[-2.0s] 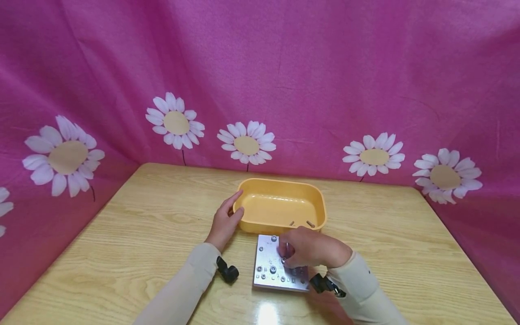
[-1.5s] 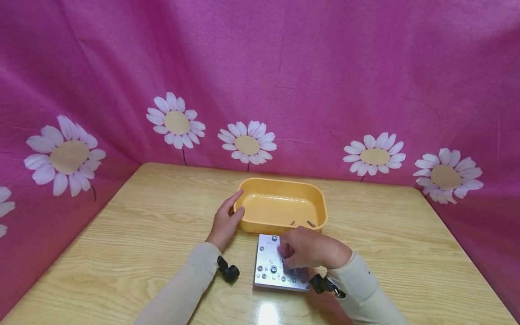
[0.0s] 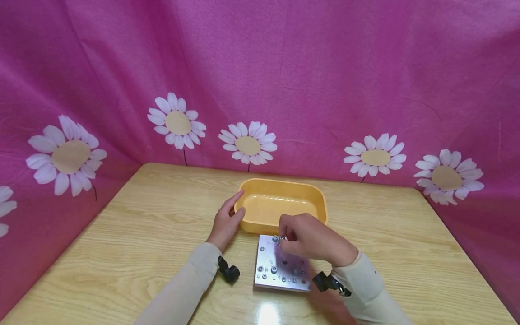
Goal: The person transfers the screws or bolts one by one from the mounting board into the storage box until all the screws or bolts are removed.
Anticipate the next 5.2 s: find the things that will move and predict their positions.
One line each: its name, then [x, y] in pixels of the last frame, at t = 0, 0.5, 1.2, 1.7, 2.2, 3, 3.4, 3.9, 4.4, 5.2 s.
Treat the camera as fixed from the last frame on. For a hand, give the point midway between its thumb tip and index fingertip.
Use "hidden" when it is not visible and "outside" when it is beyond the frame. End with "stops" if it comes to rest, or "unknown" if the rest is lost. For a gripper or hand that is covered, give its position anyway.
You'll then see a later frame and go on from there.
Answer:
thick silver bolt: [281, 239] [287, 220] [298, 214] [298, 214] [298, 215] [296, 220] hidden hidden hidden [311, 223]
right hand: [284, 238] [293, 219] [302, 213] [300, 213] [301, 213] [300, 212] [301, 212] [300, 211] [292, 220] [284, 269]

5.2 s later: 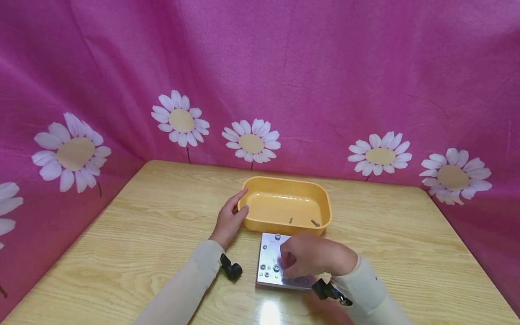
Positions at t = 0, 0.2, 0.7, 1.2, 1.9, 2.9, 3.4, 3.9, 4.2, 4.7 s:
slim silver bolt: [285, 277] [285, 277] hidden hidden hidden [283, 255] [280, 226] [301, 205] [305, 204] [307, 209]
right hand: [287, 268] [287, 273] [288, 274] [288, 274] [288, 272] [286, 249] [291, 224] [309, 204] stops

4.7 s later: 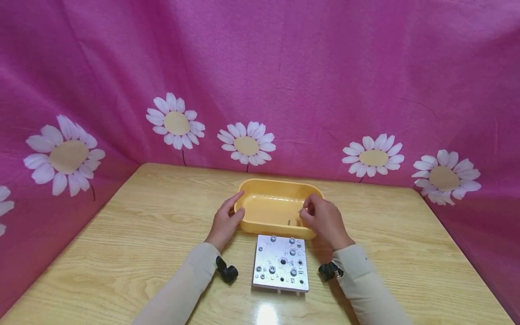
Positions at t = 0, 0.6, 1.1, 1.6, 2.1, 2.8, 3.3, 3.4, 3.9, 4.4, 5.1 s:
right hand: [307, 208] [307, 207] [307, 206] [307, 202] [299, 206] [281, 245] [270, 267] [268, 268] [264, 277] [262, 276] [266, 272]

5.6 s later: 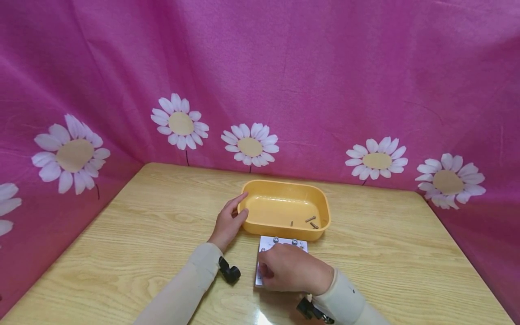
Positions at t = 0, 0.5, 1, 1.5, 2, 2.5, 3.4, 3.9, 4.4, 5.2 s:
slim silver bolt: hidden hidden hidden hidden hidden [282, 246] hidden hidden [304, 227] [306, 221]
right hand: [267, 273] [267, 272] [269, 269] [270, 266] [270, 263] [288, 240] [306, 223] [305, 221] [306, 219] [310, 211]

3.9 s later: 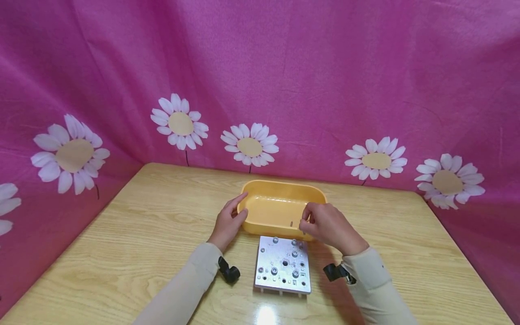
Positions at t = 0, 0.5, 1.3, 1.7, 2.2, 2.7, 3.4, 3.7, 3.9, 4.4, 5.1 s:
slim silver bolt: hidden [304, 227] [305, 221] [301, 220] [297, 220] [292, 219] stops
right hand: [305, 221] [306, 219] [309, 211] [308, 212] [305, 212] [302, 206] [285, 228] [273, 250] [267, 258] [264, 267] [263, 266]

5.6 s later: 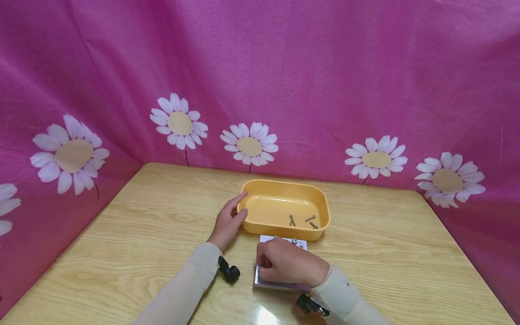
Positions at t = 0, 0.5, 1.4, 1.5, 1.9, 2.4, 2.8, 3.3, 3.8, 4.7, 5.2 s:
silver socket-head bolt: hidden hidden hidden hidden hidden hidden [261, 267] [261, 267] [261, 265] [260, 262] [265, 237]
right hand: [264, 265] [264, 264] [264, 265] [264, 264] [265, 262] [265, 263] [265, 266] [265, 266] [265, 262] [264, 258] [269, 236]

